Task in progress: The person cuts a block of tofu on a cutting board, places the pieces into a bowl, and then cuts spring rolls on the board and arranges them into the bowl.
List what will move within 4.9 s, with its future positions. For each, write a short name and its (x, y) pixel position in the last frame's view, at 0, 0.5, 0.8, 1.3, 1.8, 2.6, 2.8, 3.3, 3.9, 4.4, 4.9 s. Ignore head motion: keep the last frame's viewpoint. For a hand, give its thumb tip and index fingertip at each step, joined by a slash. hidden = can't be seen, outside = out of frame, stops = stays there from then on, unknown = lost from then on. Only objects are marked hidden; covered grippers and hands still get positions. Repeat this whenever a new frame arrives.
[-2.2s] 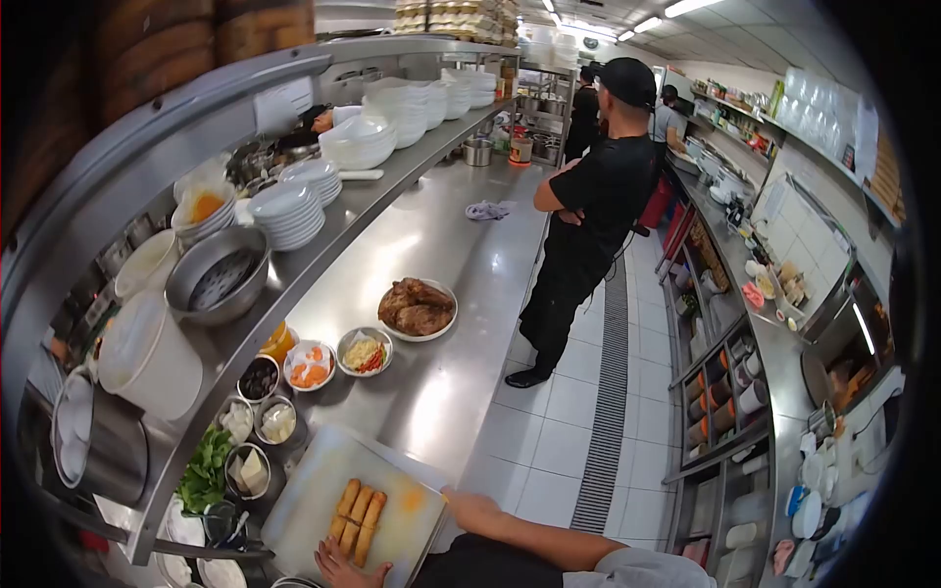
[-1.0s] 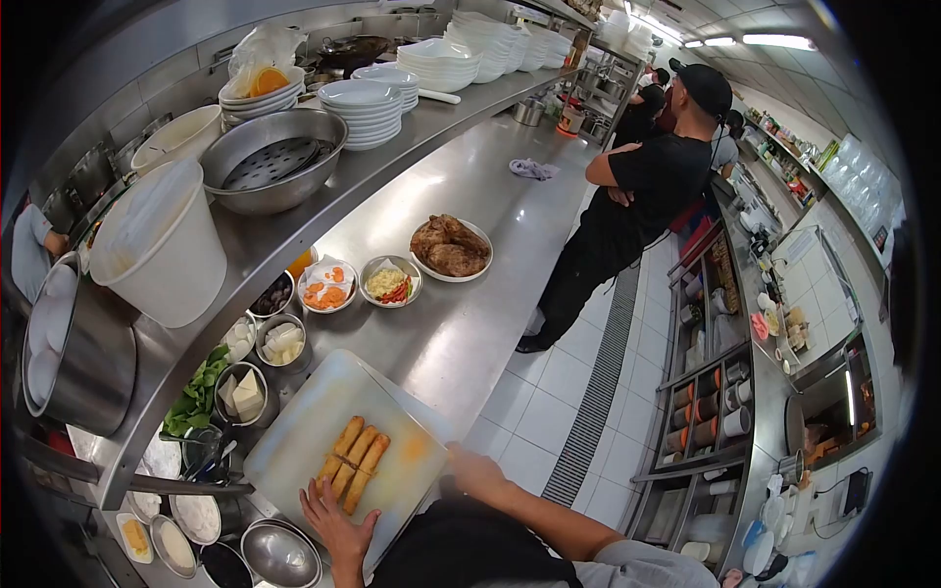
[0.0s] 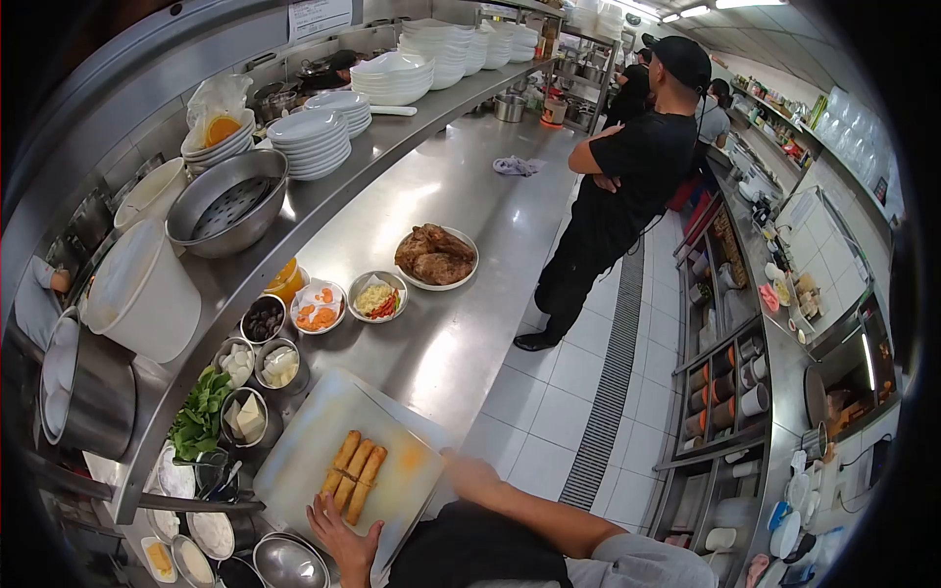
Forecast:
long knife with yellow handle: (407, 420) (408, 421) (412, 421) (411, 422) (412, 421) (421, 423) (419, 425) (422, 445) (417, 452) (412, 505) (408, 509)
left hand: (381, 528)/(325, 494) (374, 525)/(326, 493) (376, 509)/(347, 465) (609, 536)/(625, 450) (381, 485)/(369, 444) (357, 511)/(329, 488) (355, 509)/(335, 483) (363, 515)/(309, 478) (362, 509)/(321, 470) (360, 504)/(314, 469) (356, 502)/(319, 466)
right hand: (455, 469)/(448, 455) (456, 469)/(448, 456) (457, 472)/(448, 455) (464, 480)/(456, 465) (457, 466)/(449, 456) (468, 467)/(455, 455) (468, 473)/(456, 460) (469, 482)/(466, 465) (463, 487)/(457, 467) (469, 534)/(461, 515) (451, 540)/(449, 522)

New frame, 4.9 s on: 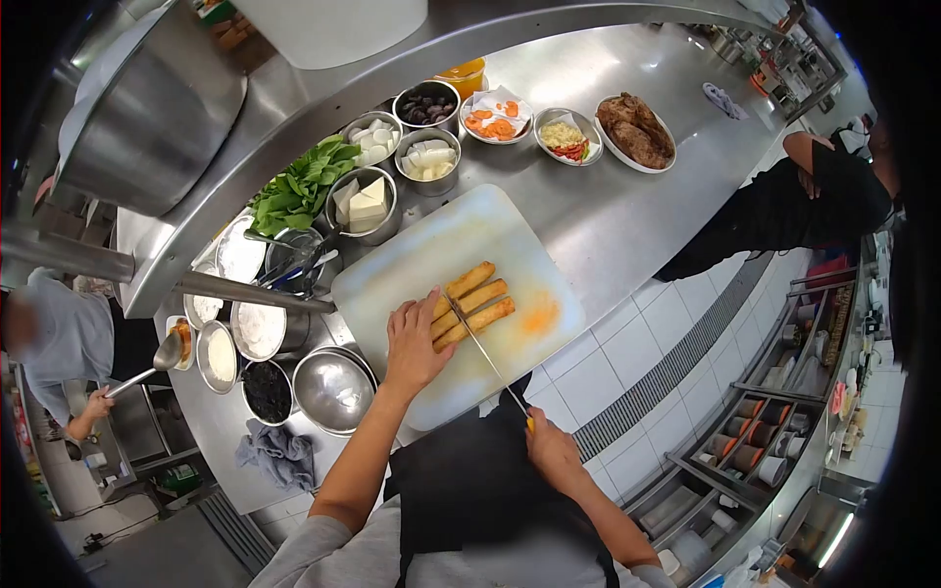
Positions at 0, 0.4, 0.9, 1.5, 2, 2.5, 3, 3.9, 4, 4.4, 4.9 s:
long knife with yellow handle: (500, 376) (513, 358) (538, 341) (536, 361) (531, 368) (523, 353) (481, 377) (474, 375) (479, 374) (462, 266) (423, 253)
left hand: (454, 347)/(435, 289) (461, 339)/(431, 278) (490, 331)/(473, 267) (512, 238)/(521, 197) (527, 265)/(521, 223) (511, 241)/(507, 208) (469, 281)/(469, 238) unknown
right hand: (525, 431)/(534, 411) (540, 423)/(550, 398) (566, 395)/(572, 373) (565, 404)/(569, 380) (559, 405)/(564, 387) (553, 393)/(556, 374) (506, 426)/(512, 401) (493, 426)/(501, 402) (502, 423)/(507, 397) (497, 272)/(481, 248) (694, 37)/(700, 27)

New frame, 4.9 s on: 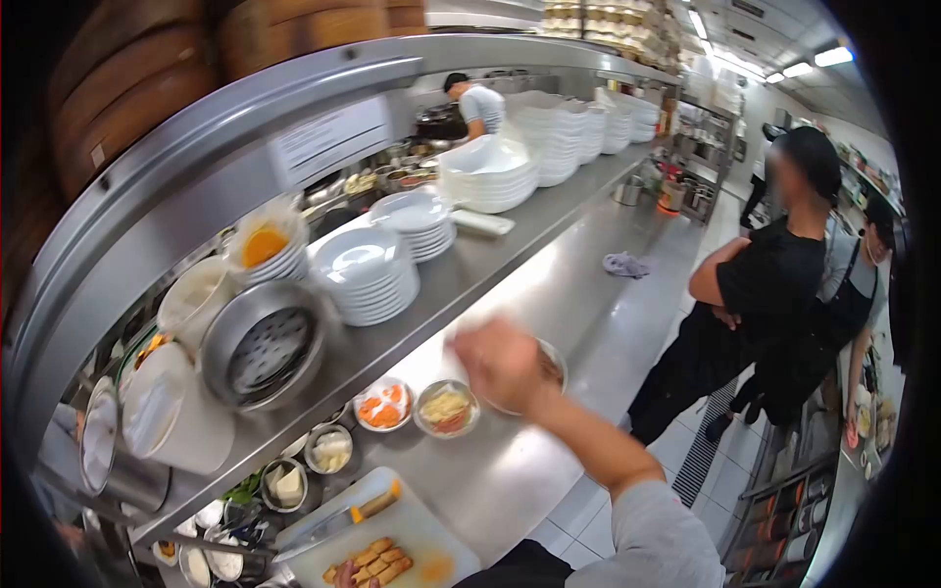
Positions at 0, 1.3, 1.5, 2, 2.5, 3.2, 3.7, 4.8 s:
fried spring rolls: (370, 566) (370, 566) (370, 566) (370, 566) (365, 569) (467, 511) (446, 519) (453, 512)
white square bowl: hidden (480, 494) (477, 495) (463, 504) stops
left hand: (369, 580)/(351, 565) outside/(348, 567) (388, 587)/(354, 552) (387, 578)/(366, 557) (401, 569)/(374, 542) (465, 526)/(450, 494) outside/(321, 587) (456, 535)/(441, 510)
right hand: (449, 355)/(446, 346) (499, 521)/(496, 520) (491, 531)/(485, 522) (400, 581)/(363, 555) (412, 563)/(381, 537) (482, 518)/(460, 488) outside/(361, 570) (478, 520)/(456, 501)

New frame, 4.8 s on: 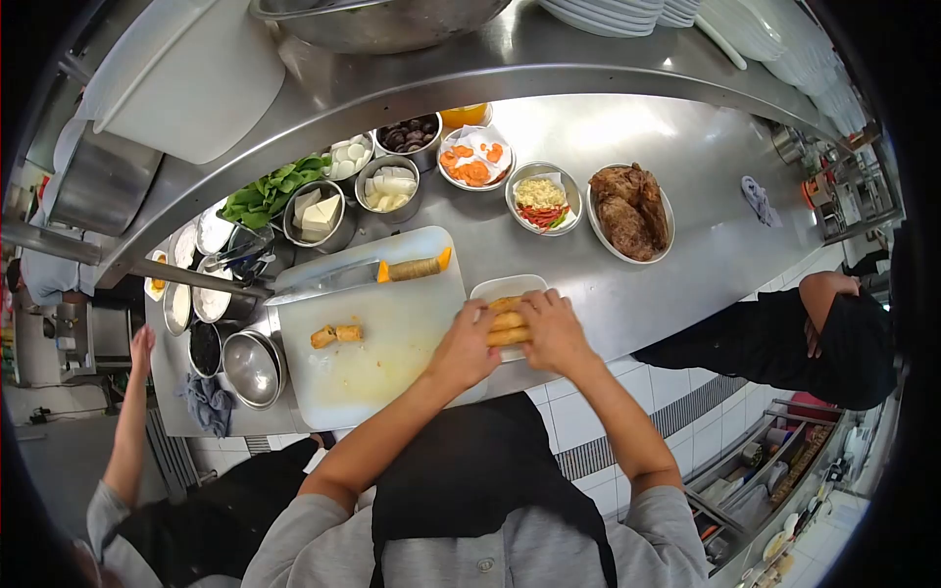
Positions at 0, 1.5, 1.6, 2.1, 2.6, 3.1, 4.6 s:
fried spring rolls: (506, 322) (509, 322) (509, 322) (524, 319) (524, 316) (522, 318) (593, 584)
white square bowl: (509, 312) (509, 312) (509, 312) (509, 312) (509, 312) (509, 312) (595, 583)
left hand: (492, 351)/(493, 312) (348, 358)/(346, 316) (380, 358)/(380, 317) (505, 338)/(515, 301) (523, 345)/(527, 303) (525, 347)/(526, 308) (544, 475)/(565, 450)
right hand: (523, 344)/(513, 310) (383, 345)/(361, 314) (418, 346)/(397, 312) (546, 332)/(547, 298) (554, 329)/(553, 302) (547, 329)/(545, 302) outside

